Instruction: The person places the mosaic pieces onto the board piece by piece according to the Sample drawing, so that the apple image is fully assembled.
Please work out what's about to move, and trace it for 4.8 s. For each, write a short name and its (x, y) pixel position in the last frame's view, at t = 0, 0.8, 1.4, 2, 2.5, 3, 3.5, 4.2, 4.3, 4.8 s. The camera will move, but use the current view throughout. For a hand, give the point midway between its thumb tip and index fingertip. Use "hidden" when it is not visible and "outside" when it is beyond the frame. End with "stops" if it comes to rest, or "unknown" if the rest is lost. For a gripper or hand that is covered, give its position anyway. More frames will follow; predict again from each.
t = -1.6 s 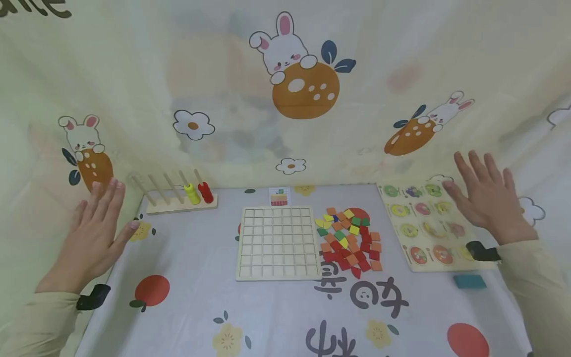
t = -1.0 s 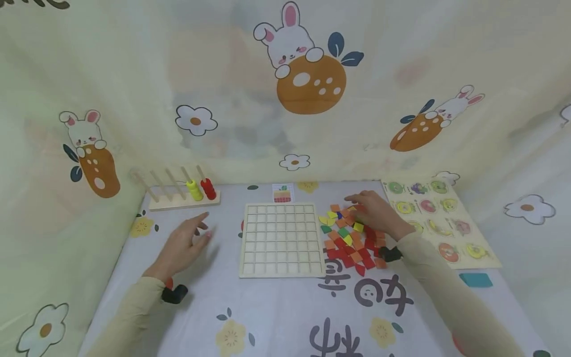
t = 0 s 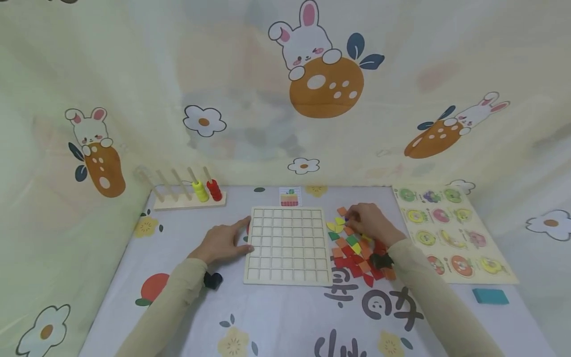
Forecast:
blue mosaic piece: (347, 219) (339, 209) (289, 211) (277, 220) stops
right hand: (352, 220) (346, 209) (298, 212) (285, 221) (284, 222) (309, 221) (352, 228) (340, 234) (339, 234) (341, 229)

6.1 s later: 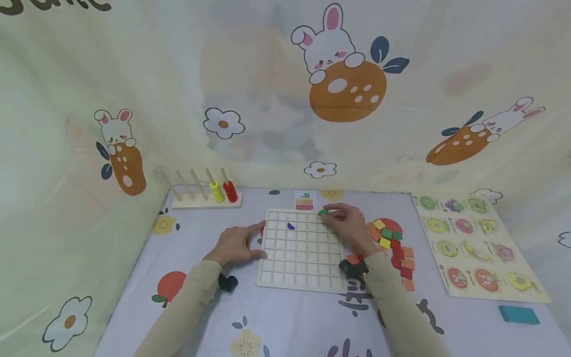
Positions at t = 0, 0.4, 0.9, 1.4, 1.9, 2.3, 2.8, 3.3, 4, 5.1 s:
green quarter-circle mosaic piece: (323, 212) (308, 211) (303, 215) stops
green quarter-circle mosaic piece: (386, 233) (386, 233) (386, 233) (386, 233) (386, 233) (386, 233) (386, 233) (386, 233) (387, 234) (319, 216)
right hand: (331, 211) (318, 209) (313, 213) (313, 214) (313, 215) (313, 216) (340, 211) (394, 227) (394, 233) (327, 214)

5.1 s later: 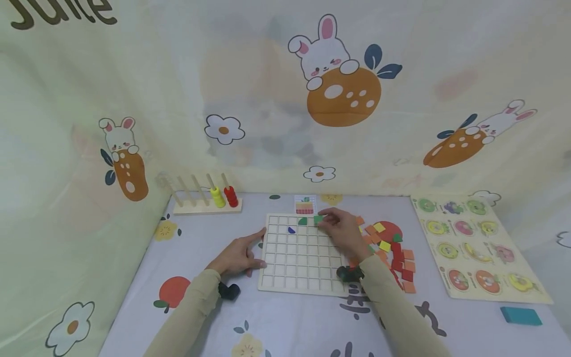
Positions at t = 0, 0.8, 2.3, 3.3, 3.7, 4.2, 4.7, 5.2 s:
green quarter-circle mosaic piece: (397, 238) (397, 238) hidden hidden (390, 239) (388, 236) (389, 236) (383, 230)
right hand: (327, 217) (321, 219) (373, 248) (399, 235) (401, 239) (395, 235) (394, 235) (389, 229)

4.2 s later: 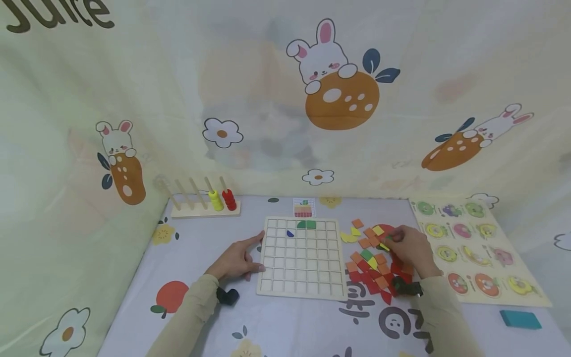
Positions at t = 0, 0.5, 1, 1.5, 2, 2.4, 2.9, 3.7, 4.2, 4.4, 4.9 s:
green quarter-circle mosaic piece: (386, 239) (388, 239) (382, 233) (364, 225) (324, 230) (311, 232) stops
right hand: (394, 238) (393, 238) (388, 232) (373, 221) (334, 224) (320, 227) (320, 225) (319, 227) (353, 234) (372, 246) (373, 252)

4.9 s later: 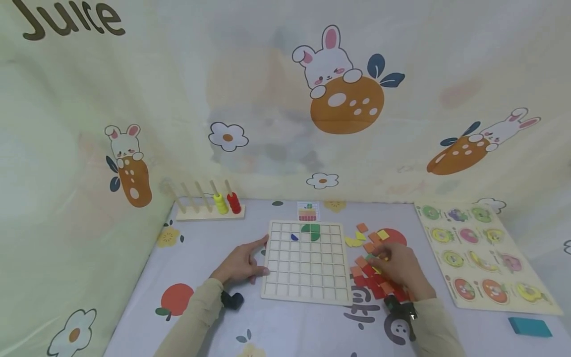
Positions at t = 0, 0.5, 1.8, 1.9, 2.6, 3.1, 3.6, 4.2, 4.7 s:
green quarter-circle mosaic piece: (371, 258) (365, 241) (306, 236) stops
yellow mosaic piece: (360, 237) (360, 237) (360, 237) (360, 237) (359, 236) (358, 236) (359, 231) (360, 225) (354, 223)
right hand: (377, 256) (368, 240) (314, 235) (314, 234) (344, 225) (364, 234) (364, 228) (365, 222) (362, 221)

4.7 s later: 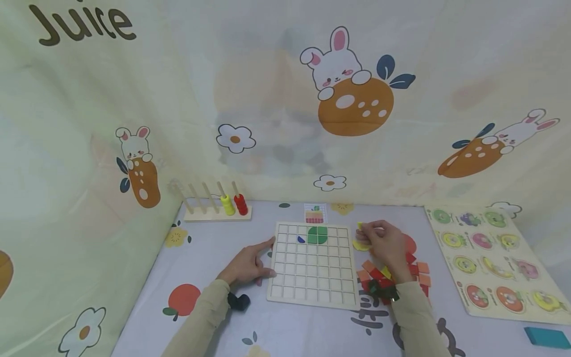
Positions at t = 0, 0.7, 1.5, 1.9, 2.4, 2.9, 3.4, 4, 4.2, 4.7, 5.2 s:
yellow mosaic piece: (361, 226) (321, 228) (282, 239) (281, 239) (281, 242) stops
right hand: (370, 224) (326, 226) (293, 238) (291, 237) (290, 240) stops

